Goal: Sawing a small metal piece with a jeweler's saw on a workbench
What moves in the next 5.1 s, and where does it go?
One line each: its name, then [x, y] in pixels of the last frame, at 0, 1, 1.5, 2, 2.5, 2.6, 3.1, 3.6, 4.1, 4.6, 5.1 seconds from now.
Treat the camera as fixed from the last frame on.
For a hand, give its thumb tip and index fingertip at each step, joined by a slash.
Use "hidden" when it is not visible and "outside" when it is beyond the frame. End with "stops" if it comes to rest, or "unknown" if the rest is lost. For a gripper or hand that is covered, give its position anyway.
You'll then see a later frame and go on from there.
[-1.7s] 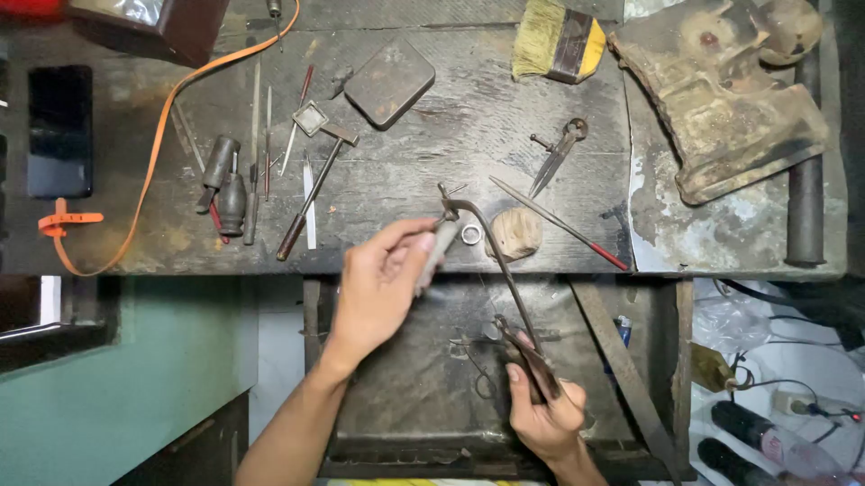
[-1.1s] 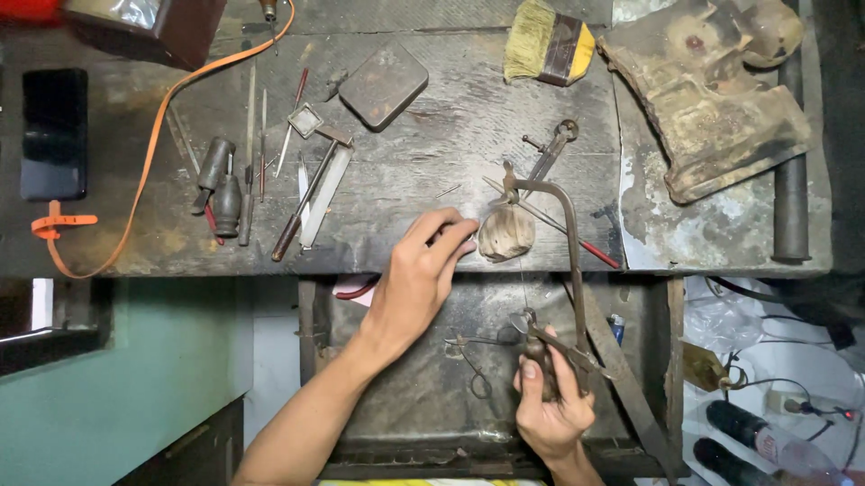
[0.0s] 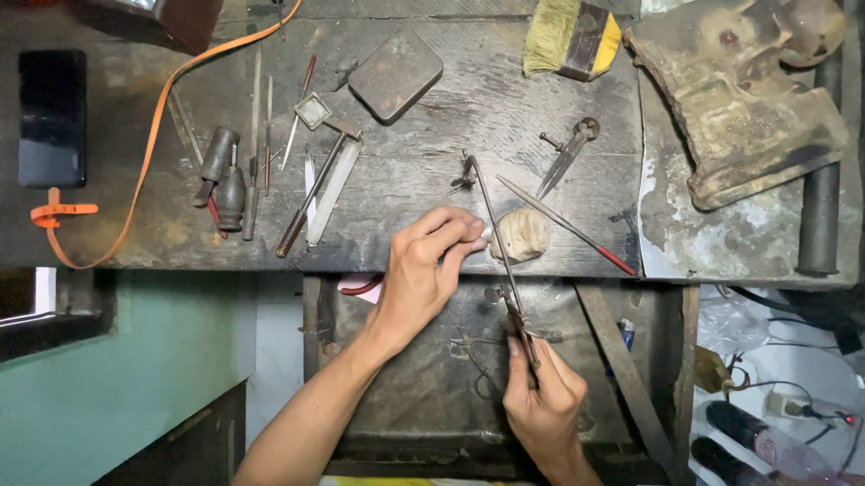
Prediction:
jeweler's saw: [508, 267] [512, 281] [495, 236] [506, 278] [510, 262] [498, 234] [520, 280] [508, 238] [513, 262] [524, 278] [504, 228]
right hand: [514, 345]/[513, 333] [530, 369]/[532, 339] [511, 325]/[517, 293] [521, 362]/[527, 331] [522, 349]/[523, 317] [509, 319]/[509, 293] [529, 372]/[530, 339] [513, 327]/[514, 294] [517, 352]/[517, 324] [528, 371]/[531, 336] [509, 318]/[505, 290]

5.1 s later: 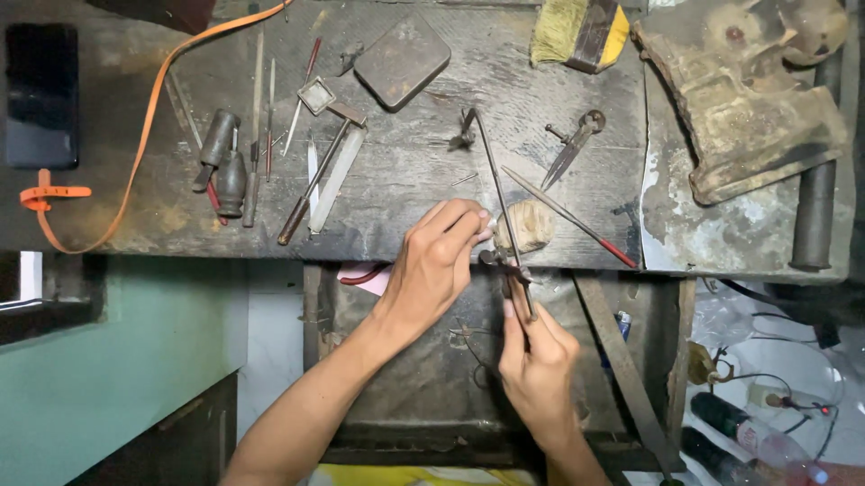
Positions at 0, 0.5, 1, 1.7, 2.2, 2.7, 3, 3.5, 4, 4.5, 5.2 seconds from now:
jeweler's saw: [507, 219] [516, 254] [525, 241] [519, 248] [526, 269] [511, 218] [517, 235] [516, 242] [529, 259] [526, 236] [525, 238]
left hand: [477, 225]/[480, 232] [470, 224]/[477, 230] [486, 227]/[480, 231] [473, 226]/[479, 226] [476, 222]/[477, 230] [478, 223]/[479, 229] [476, 223]/[479, 228] [474, 225]/[477, 230] [477, 223]/[476, 230] [482, 224]/[480, 231] [482, 225]/[486, 215]
right hand: [510, 308]/[507, 280] [521, 343]/[522, 315] [526, 335]/[530, 308] [520, 337]/[525, 310] [530, 359]/[532, 328] [512, 308]/[513, 275] [516, 325]/[519, 291] [515, 333]/[520, 302] [527, 351]/[530, 321] [524, 331]/[530, 304] [521, 330]/[527, 303]

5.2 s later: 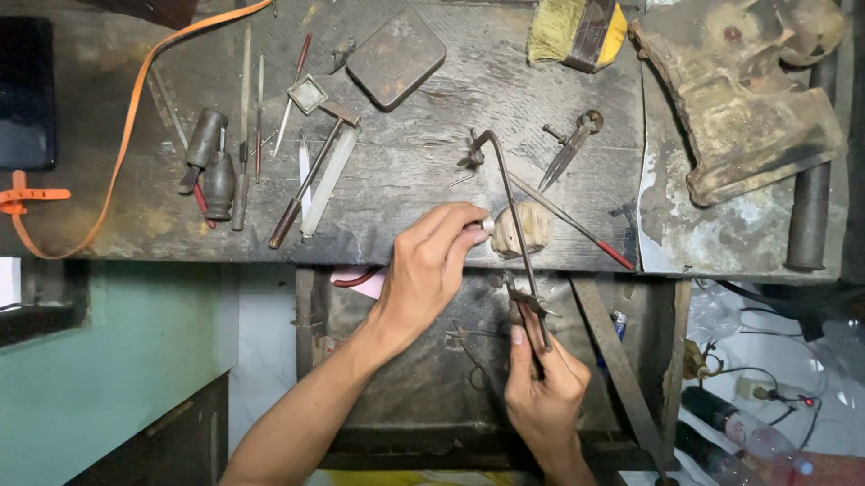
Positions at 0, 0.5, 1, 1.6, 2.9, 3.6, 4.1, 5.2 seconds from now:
jeweler's saw: [522, 240] [513, 255] [524, 268] [515, 252] [648, 275] [614, 257] [626, 271] [484, 287]
flat pale gray stick: [331, 181] [331, 181] [331, 181] [331, 181] [331, 181] [331, 181] [331, 181] [426, 310]
left hand: [479, 228]/[482, 218] [470, 228]/[476, 235] [474, 227]/[479, 234] [469, 226]/[475, 241] [476, 86]/[543, 28] outside [520, 22]/outside [431, 304]/[438, 302]
right hand: [518, 334]/[524, 307] [514, 345]/[515, 317] [524, 361]/[527, 328] [512, 342]/[515, 312] [569, 348]/[584, 335] [562, 341]/[578, 323] [562, 353]/[577, 336] [495, 376]/[506, 351]

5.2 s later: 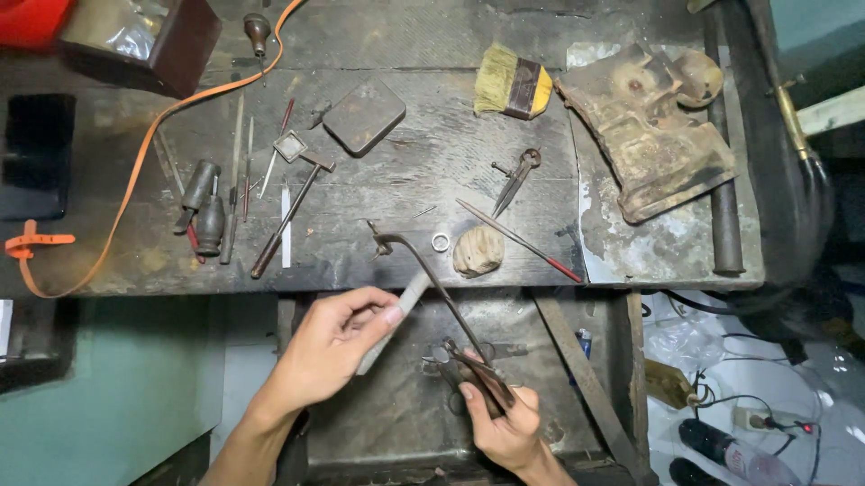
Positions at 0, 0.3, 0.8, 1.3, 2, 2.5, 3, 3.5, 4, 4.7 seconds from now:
jeweler's saw: [450, 304] [472, 298] [531, 285] [541, 280] [464, 271] [493, 259] [486, 266] [480, 262] [478, 262] [491, 271]
small silver ring: [441, 242] [441, 242] [444, 244] [448, 253] stops
flat pale gray stick: [393, 321] [260, 195] [263, 205] stops
left hand: [398, 316]/[406, 316] [266, 205]/[249, 205] [444, 252]/[447, 229] [446, 259]/[447, 244] [443, 261]/[442, 259] [442, 258]/[440, 242] [443, 256]/[443, 240] [441, 253]/[445, 247] [443, 254]/[446, 251] [446, 250]/[444, 257]
right hand: [465, 387]/[473, 362] [475, 379]/[484, 356] [498, 369]/[508, 347] [494, 372]/[516, 346] [478, 348]/[484, 322] [492, 344]/[491, 328] [487, 344]/[484, 334] [480, 343]/[478, 337] [476, 340]/[473, 321] [458, 361]/[469, 332]

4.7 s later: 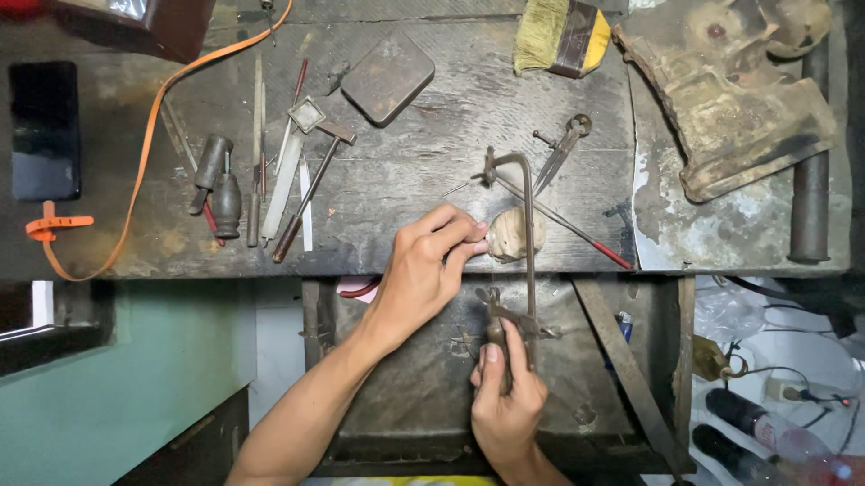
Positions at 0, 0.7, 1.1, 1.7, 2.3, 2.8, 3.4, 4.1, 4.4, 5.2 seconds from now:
jeweler's saw: [530, 257] [509, 283] [523, 278] [510, 251] [512, 227] [520, 265] [528, 246] [517, 256] [525, 275] [517, 248]
right hand: [492, 352]/[503, 321] [512, 361]/[512, 352] [529, 372]/[532, 344] [514, 342]/[517, 313] [509, 325]/[512, 292] [515, 360]/[519, 329] [519, 344]/[526, 313] [516, 347]/[521, 317] [525, 370]/[528, 339] [509, 339]/[515, 307]

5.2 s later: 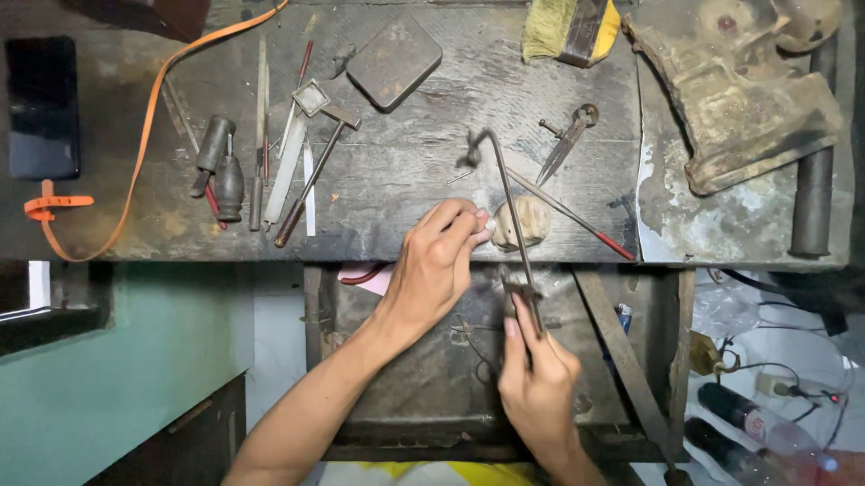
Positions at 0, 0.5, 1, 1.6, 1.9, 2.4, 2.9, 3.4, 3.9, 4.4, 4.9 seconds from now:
jeweler's saw: [519, 238] [515, 235] [530, 262] [535, 244] [531, 237] [519, 239] [512, 227] [518, 247] [520, 250] [511, 231] [508, 229]
right hand: [509, 328]/[516, 296] [507, 325]/[509, 292] [521, 354]/[525, 323] [522, 337]/[530, 308] [521, 331]/[530, 303] [516, 324]/[518, 298] [518, 314]/[519, 288] [524, 337]/[526, 306] [527, 336]/[529, 307] [520, 321]/[520, 292] [521, 319]/[519, 288]

